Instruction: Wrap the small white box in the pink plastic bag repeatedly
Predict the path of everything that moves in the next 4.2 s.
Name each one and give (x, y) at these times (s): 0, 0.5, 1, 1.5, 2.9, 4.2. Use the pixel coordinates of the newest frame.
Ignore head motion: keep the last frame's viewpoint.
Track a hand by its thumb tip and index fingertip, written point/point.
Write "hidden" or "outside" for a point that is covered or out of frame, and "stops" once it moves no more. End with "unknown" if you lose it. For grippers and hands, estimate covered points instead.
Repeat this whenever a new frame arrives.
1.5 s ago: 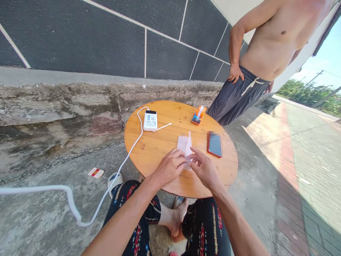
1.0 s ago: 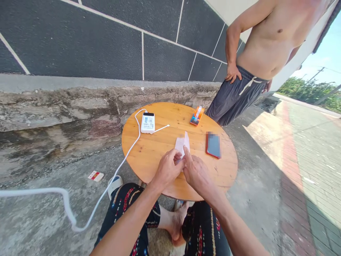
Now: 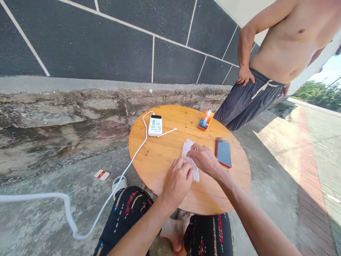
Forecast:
pink plastic bag: (190, 158) (190, 157) (193, 156) (193, 156) (191, 155) (190, 167)
small white box: (193, 172) (193, 172) (194, 173) (191, 171) (192, 163) (190, 174)
left hand: (189, 170)/(192, 172) (189, 170)/(193, 173) (190, 170)/(194, 172) (187, 163)/(193, 160) (190, 156)/(190, 154) (185, 158)/(186, 165)
right hand: (191, 155)/(187, 157) (198, 167)/(193, 160) (194, 178)/(190, 168) (195, 177)/(190, 170) (194, 157)/(194, 163) (190, 179)/(189, 169)

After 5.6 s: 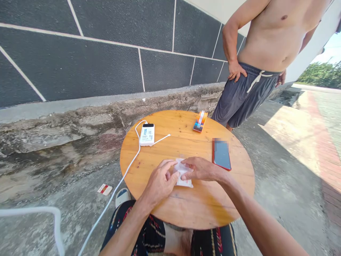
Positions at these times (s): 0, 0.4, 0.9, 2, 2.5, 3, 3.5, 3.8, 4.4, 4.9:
pink plastic bag: (183, 174) (184, 177) (182, 188) (180, 190) (181, 189) (182, 189) (177, 192) (176, 190) (184, 192) (182, 191)
small white box: (183, 179) (185, 183) (181, 194) (180, 195) (181, 194) (182, 193) (179, 192) (178, 190) (184, 192) (183, 191)
left hand: (176, 171)/(178, 163) (178, 180)/(181, 170) (179, 195)/(181, 183) (177, 196)/(180, 185) (179, 195)/(181, 184) (179, 194)/(181, 183) (179, 191)/(178, 180) (180, 189)/(179, 174) (180, 190)/(182, 176) (179, 202)/(179, 175)
right hand: (182, 178)/(184, 171) (182, 178)/(184, 179) (194, 170)/(191, 174) (182, 174)/(185, 180) (183, 169)/(182, 170) (187, 172)/(183, 172) (186, 187)/(179, 187) (192, 199)/(178, 192) (204, 230)/(186, 218) (187, 202)/(192, 168)

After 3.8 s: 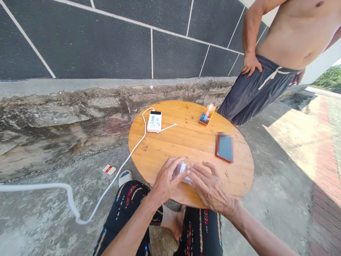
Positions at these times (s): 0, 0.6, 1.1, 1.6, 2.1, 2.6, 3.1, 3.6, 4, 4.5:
pink plastic bag: (182, 172) (189, 175) (187, 174) (189, 167) (190, 168) (188, 165) stops
small white box: (183, 172) (188, 174) (187, 173) (189, 166) stops
left hand: (186, 172)/(185, 159) (186, 173)/(188, 161) (184, 183)/(185, 160) (186, 174)/(187, 156) (183, 173)/(185, 151) (183, 170)/(186, 152) (182, 171)/(183, 150) (181, 168)/(185, 154) (179, 171)/(182, 151) (184, 167)/(185, 156)
right hand: (196, 181)/(184, 174) (205, 206)/(191, 195) (191, 184)/(197, 156) (192, 175)/(195, 159) (192, 174)/(199, 154) (193, 170)/(197, 155) (198, 173)/(204, 152) (194, 171)/(199, 155) (194, 173)/(200, 155) (195, 166)/(191, 164)

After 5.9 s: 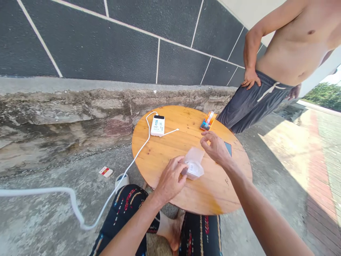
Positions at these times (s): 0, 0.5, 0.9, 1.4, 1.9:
left hand: (183, 175)/(189, 169) (186, 180)/(189, 181) (188, 180)/(187, 173) (175, 166)/(177, 159) (187, 156)/(185, 152)
right hand: (203, 141)/(202, 145) (204, 133)/(201, 135) (206, 149)/(206, 147) (220, 173)/(216, 166) (208, 157)/(209, 158)

